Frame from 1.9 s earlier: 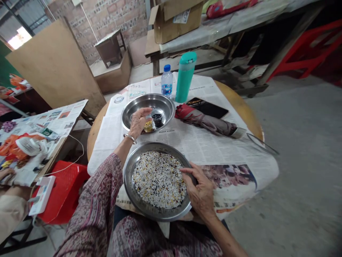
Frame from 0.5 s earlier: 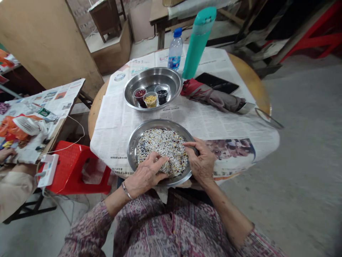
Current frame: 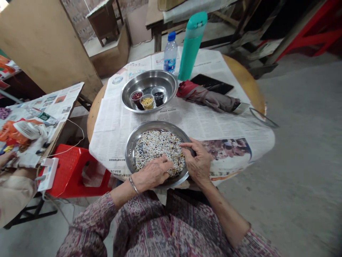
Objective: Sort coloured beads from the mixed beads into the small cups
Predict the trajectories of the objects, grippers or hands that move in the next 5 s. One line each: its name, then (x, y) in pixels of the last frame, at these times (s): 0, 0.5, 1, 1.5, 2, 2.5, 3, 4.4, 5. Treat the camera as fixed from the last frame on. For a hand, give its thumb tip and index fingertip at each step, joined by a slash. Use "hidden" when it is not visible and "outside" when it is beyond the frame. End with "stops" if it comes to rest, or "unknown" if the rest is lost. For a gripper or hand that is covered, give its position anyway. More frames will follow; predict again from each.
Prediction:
left hand: (166, 172)/(173, 172) (155, 152)/(160, 152) (155, 152)/(162, 147) (154, 155)/(157, 153) (154, 165)/(157, 165) (156, 151)/(158, 151) (157, 157)/(159, 156) (181, 170)/(181, 149) (150, 162)/(150, 146)

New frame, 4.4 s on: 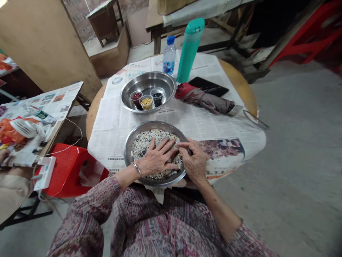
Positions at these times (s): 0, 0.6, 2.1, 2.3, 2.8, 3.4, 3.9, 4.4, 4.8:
left hand: (178, 169)/(178, 149) (148, 161)/(148, 146) (169, 166)/(170, 154) (169, 167)/(169, 155) (168, 166)/(171, 155) (152, 163)/(153, 150) (166, 166)/(169, 161) (153, 169)/(154, 164) (149, 158)/(154, 158)

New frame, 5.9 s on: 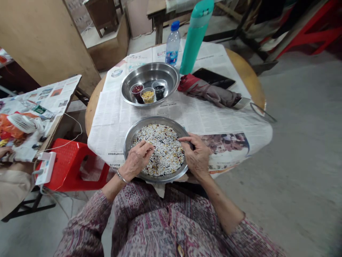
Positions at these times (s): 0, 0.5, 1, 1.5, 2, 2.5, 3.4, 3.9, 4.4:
left hand: (152, 150)/(154, 151) (154, 156)/(156, 157) (154, 155)/(155, 157) (160, 158)/(163, 153) (148, 147)/(152, 145) (159, 145)/(162, 141) (175, 157)/(173, 151) (159, 157)/(158, 152) (159, 155)/(158, 151)

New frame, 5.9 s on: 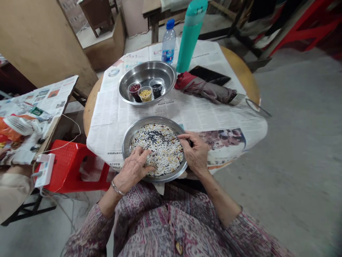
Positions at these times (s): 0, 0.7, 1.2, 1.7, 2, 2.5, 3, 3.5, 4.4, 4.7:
left hand: (153, 166)/(152, 154) (169, 163)/(174, 153) (155, 142)/(159, 142) (167, 145)/(170, 142) (157, 147)/(159, 147) (146, 143)/(150, 144) (149, 139)/(151, 142) (145, 136)/(147, 137) (159, 144)/(160, 148) (155, 143)/(160, 144)

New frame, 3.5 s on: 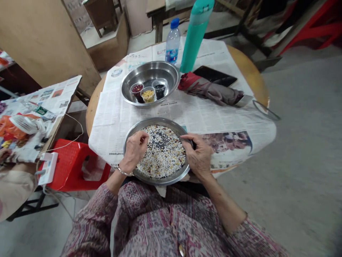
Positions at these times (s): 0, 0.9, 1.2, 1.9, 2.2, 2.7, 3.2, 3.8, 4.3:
left hand: (147, 138)/(149, 138) (161, 145)/(162, 149) (157, 145)/(162, 145) (159, 145)/(162, 149) (160, 144)/(162, 147) (158, 146)/(161, 147) (156, 142)/(160, 143) (150, 118)/(156, 115) (144, 79)/(148, 80)

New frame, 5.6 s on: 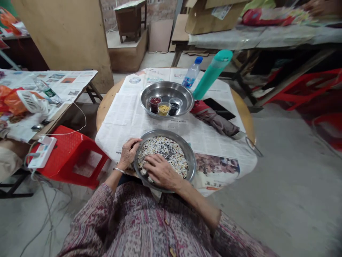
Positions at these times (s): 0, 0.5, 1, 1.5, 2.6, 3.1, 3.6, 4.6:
left hand: (137, 144)/(141, 142) (137, 144)/(141, 143) (137, 144)/(141, 143) (138, 144)/(142, 143) (137, 143)/(140, 142) (138, 159)/(142, 156) (135, 153)/(137, 150) (135, 143)/(137, 143)
right hand: (145, 174)/(140, 171) (154, 154)/(154, 146) (171, 154)/(169, 152) (168, 159)/(167, 160) (162, 151)/(161, 151) (163, 152)/(163, 152) (163, 156)/(163, 156) (155, 158)/(156, 160)

